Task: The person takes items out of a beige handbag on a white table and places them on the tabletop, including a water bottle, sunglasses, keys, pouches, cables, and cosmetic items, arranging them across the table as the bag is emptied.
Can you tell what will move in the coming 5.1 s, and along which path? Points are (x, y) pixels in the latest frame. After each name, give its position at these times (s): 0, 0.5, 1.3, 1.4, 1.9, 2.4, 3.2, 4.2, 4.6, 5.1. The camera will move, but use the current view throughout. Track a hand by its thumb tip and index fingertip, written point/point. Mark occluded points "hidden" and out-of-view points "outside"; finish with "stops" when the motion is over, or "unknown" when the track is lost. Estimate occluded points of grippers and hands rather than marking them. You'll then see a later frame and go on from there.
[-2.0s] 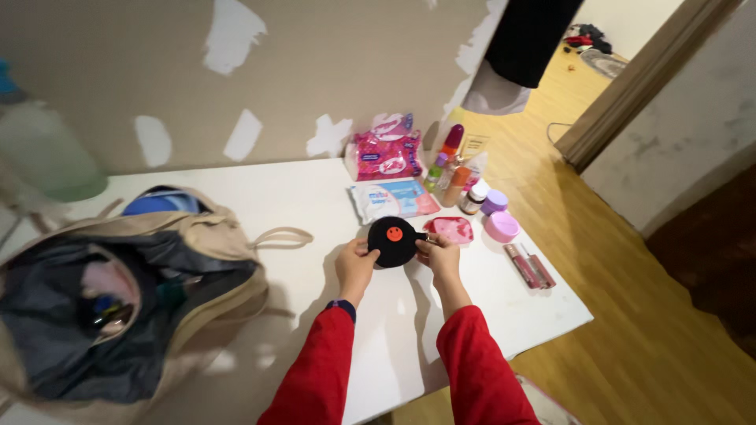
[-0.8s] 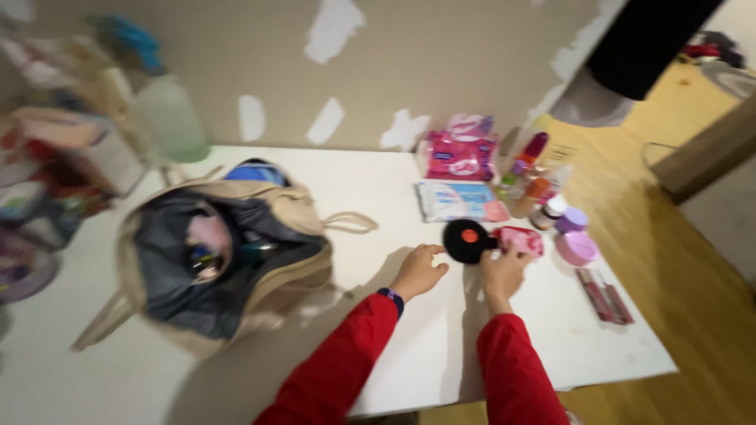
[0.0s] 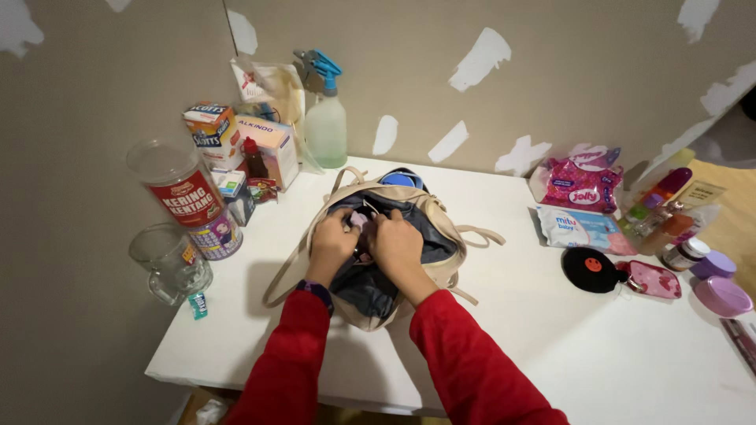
beige handbag: (380, 250) (379, 254) (339, 250) (339, 250) (339, 250) (339, 250) (339, 250) (377, 249) (376, 256) (376, 256)
flat pink pouch with black zipper: hidden (380, 226) (503, 234) (530, 249) (665, 342) (674, 343) stops
pale pink soft pouch: (357, 236) (357, 236) (357, 236) (357, 236) (357, 236) (357, 236) (357, 236) (362, 229) (364, 226) (452, 251)
left hand: (357, 226)/(351, 211) (363, 226)/(350, 210) (474, 240)/(470, 224) (500, 256)/(493, 240) (640, 343)/(625, 317) (655, 359)/(655, 342) (566, 288)/(566, 269) (332, 240)/(332, 220) (348, 227)/(337, 212) (440, 262)/(438, 221)
right hand: (371, 228)/(378, 223) (387, 223)/(391, 224) (528, 248)/(523, 247) (560, 266)/(555, 261) (701, 363)/(698, 363) (684, 358)/(690, 350) (630, 316)/(619, 306) (349, 251)/(345, 227) (375, 225)/(375, 213) (472, 231)/(462, 229)

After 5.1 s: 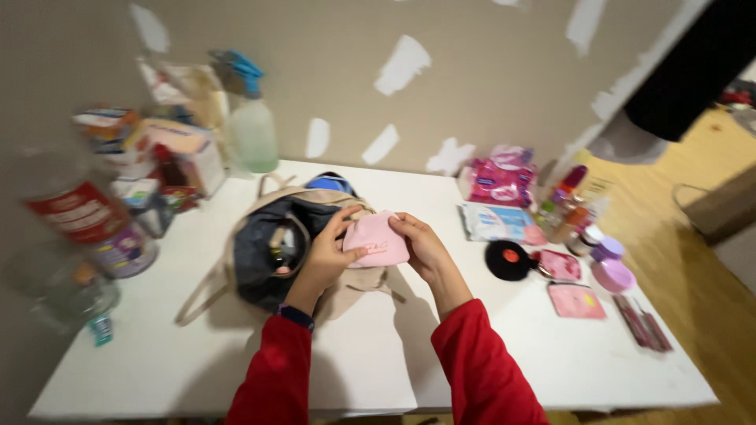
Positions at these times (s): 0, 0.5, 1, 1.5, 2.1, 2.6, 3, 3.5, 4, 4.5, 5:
pale pink soft pouch: (376, 240) (484, 283) (515, 308) (526, 300) stops
lip gloss with cream cap: hidden hidden hidden hidden hidden (287, 224) (350, 231) (487, 265) (615, 309) stops
left hand: (364, 251)/(359, 211) (465, 283)/(459, 278) (494, 307)/(499, 302) (394, 235)/(398, 228) (227, 244)/(232, 212) (247, 241)/(244, 216) (340, 240)/(352, 234) (484, 279)/(484, 273) (607, 331)/(619, 321) (603, 337)/(616, 328) (529, 273)/(528, 258)
right hand: (393, 217)/(384, 217) (505, 277)/(504, 276) (538, 305)/(540, 308) (466, 241)/(465, 236) (278, 241)/(278, 238) (286, 222)/(281, 211) (366, 209)/(359, 196) (491, 289)/(492, 267) (622, 321)/(626, 319) (624, 327)/(623, 318) (654, 297)/(623, 286)

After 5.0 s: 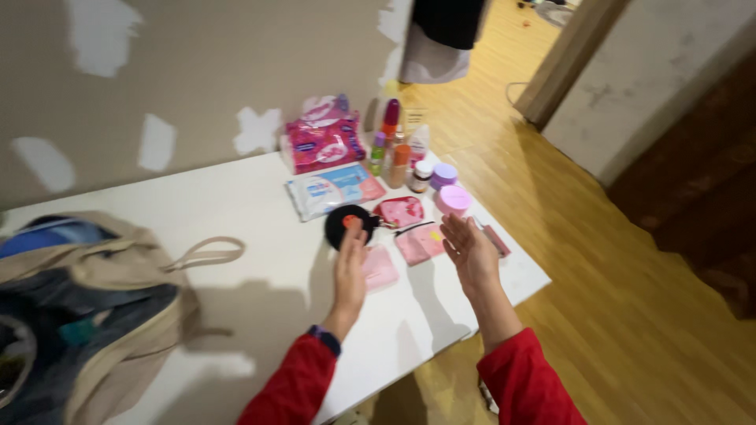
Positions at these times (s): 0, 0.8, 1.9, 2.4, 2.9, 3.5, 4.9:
beige handbag: (83, 319) (109, 307) stops
lip gloss with black cap: hidden hidden (10, 305) (172, 271) (414, 233) (458, 233) (458, 232)
dark red lip gloss: hidden hidden outside (119, 294) (365, 268) (436, 251) (446, 234)
left hand: (355, 241)/(356, 222) outside outside (47, 279)/(84, 257) (358, 254)/(360, 238) (431, 241)/(429, 236) (416, 262)/(414, 243)
right hand: (471, 220)/(450, 215) (21, 337)/(5, 334) (17, 272)/(24, 292) (183, 293)/(154, 256) (422, 248)/(423, 239) (466, 244)/(464, 238) (452, 250)/(456, 245)

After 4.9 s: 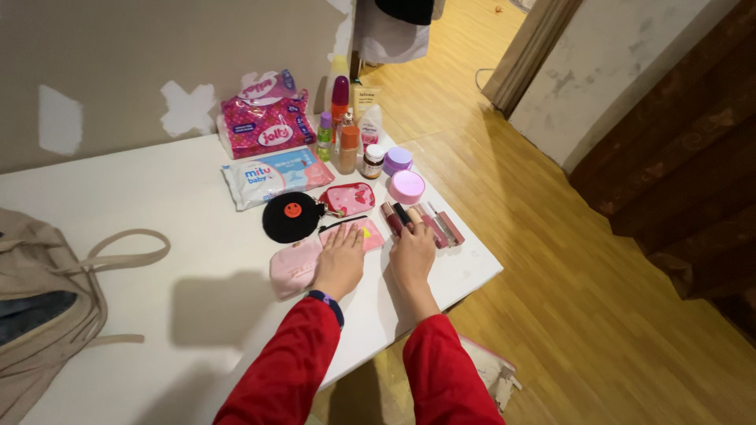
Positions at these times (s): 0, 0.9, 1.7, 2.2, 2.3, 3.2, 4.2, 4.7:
beige handbag: (41, 307) (2, 322) (59, 292) (28, 315) stops
small white bottle with blue cap: hidden hidden hidden outside outside (391, 236) stops
left hand: (361, 252)/(360, 231) outside outside outside outside (384, 258)/(390, 236) (384, 258)/(386, 233) (383, 260)/(384, 237)
right hand: (398, 238)/(402, 232) (68, 301)/(50, 296) outside outside outside (394, 247)/(398, 236) (470, 230)/(472, 225) (463, 229)/(465, 222)

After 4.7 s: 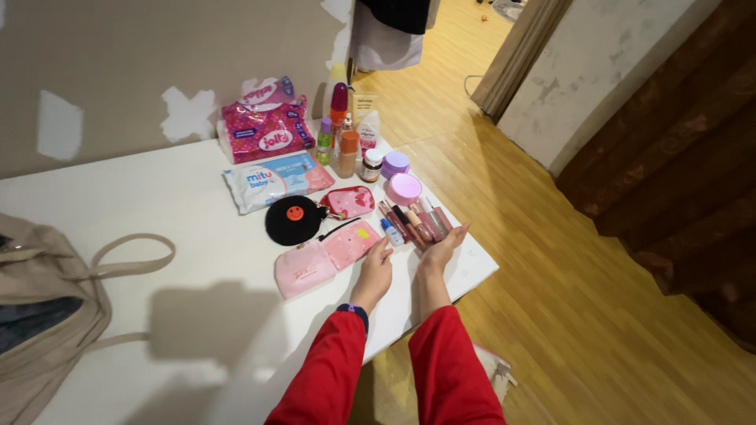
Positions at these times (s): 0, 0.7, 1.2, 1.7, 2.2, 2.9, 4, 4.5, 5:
beige handbag: (45, 313) (45, 313) (5, 312) outside outside outside outside outside outside
key with yellow keychain: outside outside outside outside (16, 298) (259, 226) (264, 228) (260, 226) (254, 224)
left hand: (385, 260)/(385, 237) outside outside outside (25, 336)/(57, 322) (246, 238)/(245, 229) (259, 239)/(249, 235) (181, 261)/(185, 258) outside
right hand: (463, 229)/(464, 222) (215, 239)/(206, 233) outside outside (11, 269)/(1, 267) (280, 220)/(279, 215) (275, 233)/(275, 229) (197, 228)/(196, 224) outside

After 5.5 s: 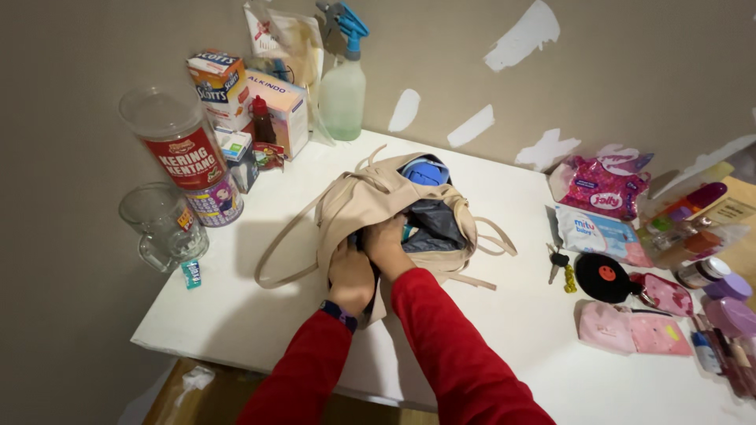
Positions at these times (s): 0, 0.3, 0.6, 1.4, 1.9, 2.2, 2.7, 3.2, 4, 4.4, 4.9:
beige handbag: (396, 224) (394, 233) (393, 231) (366, 236) (366, 236) (366, 236) (366, 236) (366, 236) (381, 237) (387, 238) (382, 243)
teal and beige cosmetic tube: (408, 233) (422, 235) (435, 236) (480, 242) (674, 279) (721, 292) (688, 283) (703, 272) stops
left hand: (371, 260)/(360, 246) (365, 248)/(359, 244) (357, 230)/(354, 235) (466, 278)/(462, 250) (658, 301)/(663, 280) (663, 328)/(672, 310) (647, 338)/(653, 320) (561, 282)/(562, 281) (427, 286)/(412, 274) (418, 286)/(419, 268) (430, 295)/(426, 272)
right hand: (363, 231)/(367, 207) (396, 225)/(387, 220) (417, 230)/(412, 222) (501, 241)/(499, 228) (700, 276)/(707, 263) (742, 286)/(747, 277) (708, 280)/(717, 273) (741, 282)/outside (438, 229)/(421, 198) (408, 248)/(414, 243) (404, 245)/(408, 245)

